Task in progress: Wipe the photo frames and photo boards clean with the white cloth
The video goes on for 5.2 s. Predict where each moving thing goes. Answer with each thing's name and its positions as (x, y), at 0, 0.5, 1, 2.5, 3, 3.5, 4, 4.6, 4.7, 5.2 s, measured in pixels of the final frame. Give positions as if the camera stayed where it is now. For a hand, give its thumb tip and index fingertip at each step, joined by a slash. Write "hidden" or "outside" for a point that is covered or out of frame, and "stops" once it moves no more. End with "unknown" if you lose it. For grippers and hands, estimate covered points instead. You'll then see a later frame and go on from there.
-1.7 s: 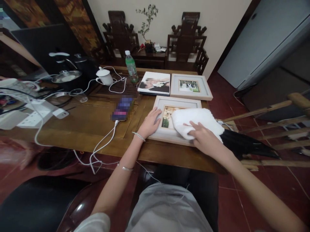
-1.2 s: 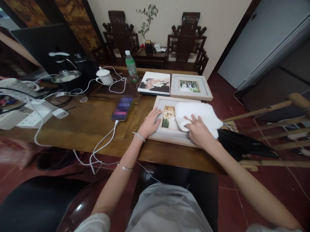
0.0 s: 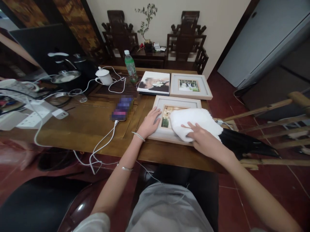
white cloth: (196, 124) (199, 113) (197, 123) (195, 127) (201, 112) (192, 120) (199, 117) (198, 113) (197, 115) (197, 112)
right hand: (197, 140)/(185, 139) (197, 126)/(186, 124) (198, 138)/(185, 134) (195, 143)/(182, 139) (195, 124)/(188, 120) (190, 132)/(179, 128) (193, 130)/(185, 127) (192, 125)/(184, 120) (191, 128)/(184, 126) (195, 124)/(186, 120)

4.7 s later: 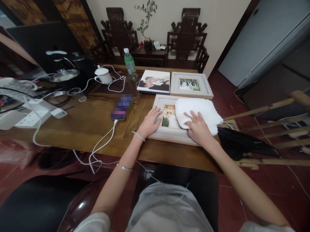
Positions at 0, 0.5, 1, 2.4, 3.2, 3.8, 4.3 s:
white cloth: (198, 114) (198, 111) (196, 129) (202, 105) (200, 97) (187, 127) (194, 101)
right hand: (192, 128)/(185, 125) (196, 123)/(186, 120) (195, 145)/(183, 143) (197, 118)/(190, 114) (201, 113)/(187, 108) (192, 143)/(176, 142) (189, 113)/(180, 110)

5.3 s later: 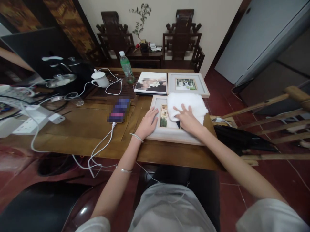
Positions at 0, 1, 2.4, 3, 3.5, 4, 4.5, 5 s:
white cloth: (187, 107) (172, 120) (205, 110) (194, 103) (188, 127) (173, 102) (197, 126) (193, 103)
left hand: (158, 118)/(161, 112) (153, 114)/(154, 102) (154, 118)/(161, 113) (154, 119)/(161, 114) (155, 118)/(161, 113) (157, 114)/(157, 104) (160, 119)/(161, 112) (159, 119)/(161, 113)
right hand: (185, 120)/(175, 118) (166, 133)/(160, 133) (199, 120)/(192, 120) (189, 119)/(179, 114) (187, 142)/(173, 141) (166, 115)/(159, 112) (196, 140)/(184, 138) (187, 116)/(180, 114)

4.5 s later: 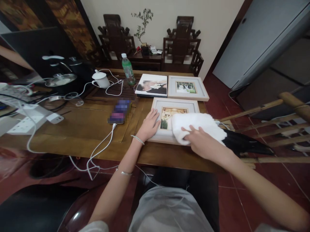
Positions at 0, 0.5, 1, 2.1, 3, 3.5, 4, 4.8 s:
white cloth: (197, 128) (193, 106) (183, 128) (202, 120) (205, 131) (201, 136) stops
wooden frame with golden-toned wedding photo: (175, 120) (175, 120) (175, 120) (175, 119) (153, 116) (182, 77) (190, 83) (188, 84)
left hand: (160, 121)/(161, 114) (159, 121)/(161, 114) (159, 121)/(161, 114) (155, 118)/(156, 109) (126, 120)/(130, 120) (153, 78)/(157, 82) (175, 83)/(172, 84) (171, 85)/(166, 85)
right hand: (196, 142)/(184, 140) (187, 119)/(180, 116) (182, 143)/(170, 140) (203, 136)/(189, 133) (205, 147)/(195, 149) (209, 82)/(209, 82) (209, 90)/(210, 92) (208, 89)/(210, 83)

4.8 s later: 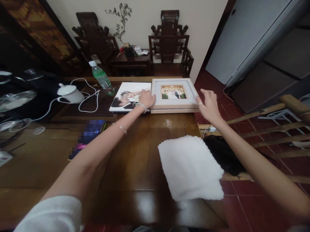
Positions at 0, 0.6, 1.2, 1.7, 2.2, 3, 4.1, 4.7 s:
white cloth: (190, 167) (189, 162) (183, 159) (221, 177) (262, 169) (186, 162) (181, 158) (179, 124)
white wedding portrait photo board: (131, 97) (131, 97) (131, 96) (104, 107) (125, 168) (148, 167) (152, 151) (155, 150)
left hand: (154, 95)/(150, 94) (132, 113)/(133, 112) (131, 100)/(127, 99) (91, 116)/(89, 114) (92, 177)/(98, 161) (124, 166)/(129, 157) (134, 159)/(134, 143) (133, 157)/(138, 143)
right hand: (198, 99)/(199, 91) (185, 194)/(183, 191) (178, 182)/(179, 190) (250, 184)/(243, 184) (275, 163)/(283, 159) (178, 192)/(180, 196) (176, 185)/(173, 192) (180, 140)/(167, 135)

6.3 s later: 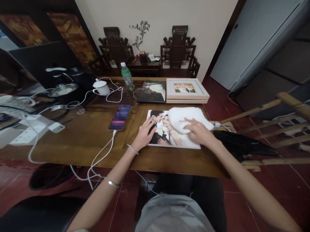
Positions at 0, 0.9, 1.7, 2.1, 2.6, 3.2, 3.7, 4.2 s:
white cloth: (189, 119) (189, 122) (194, 144) (188, 111) (194, 148) (189, 112) (191, 142) (189, 113)
right hand: (194, 131)/(182, 130) (192, 136)/(182, 135) (195, 163)/(189, 165) (182, 118)/(177, 116) (195, 168)/(186, 170) (184, 121)/(179, 120) (192, 159)/(183, 160) (186, 121)/(180, 119)

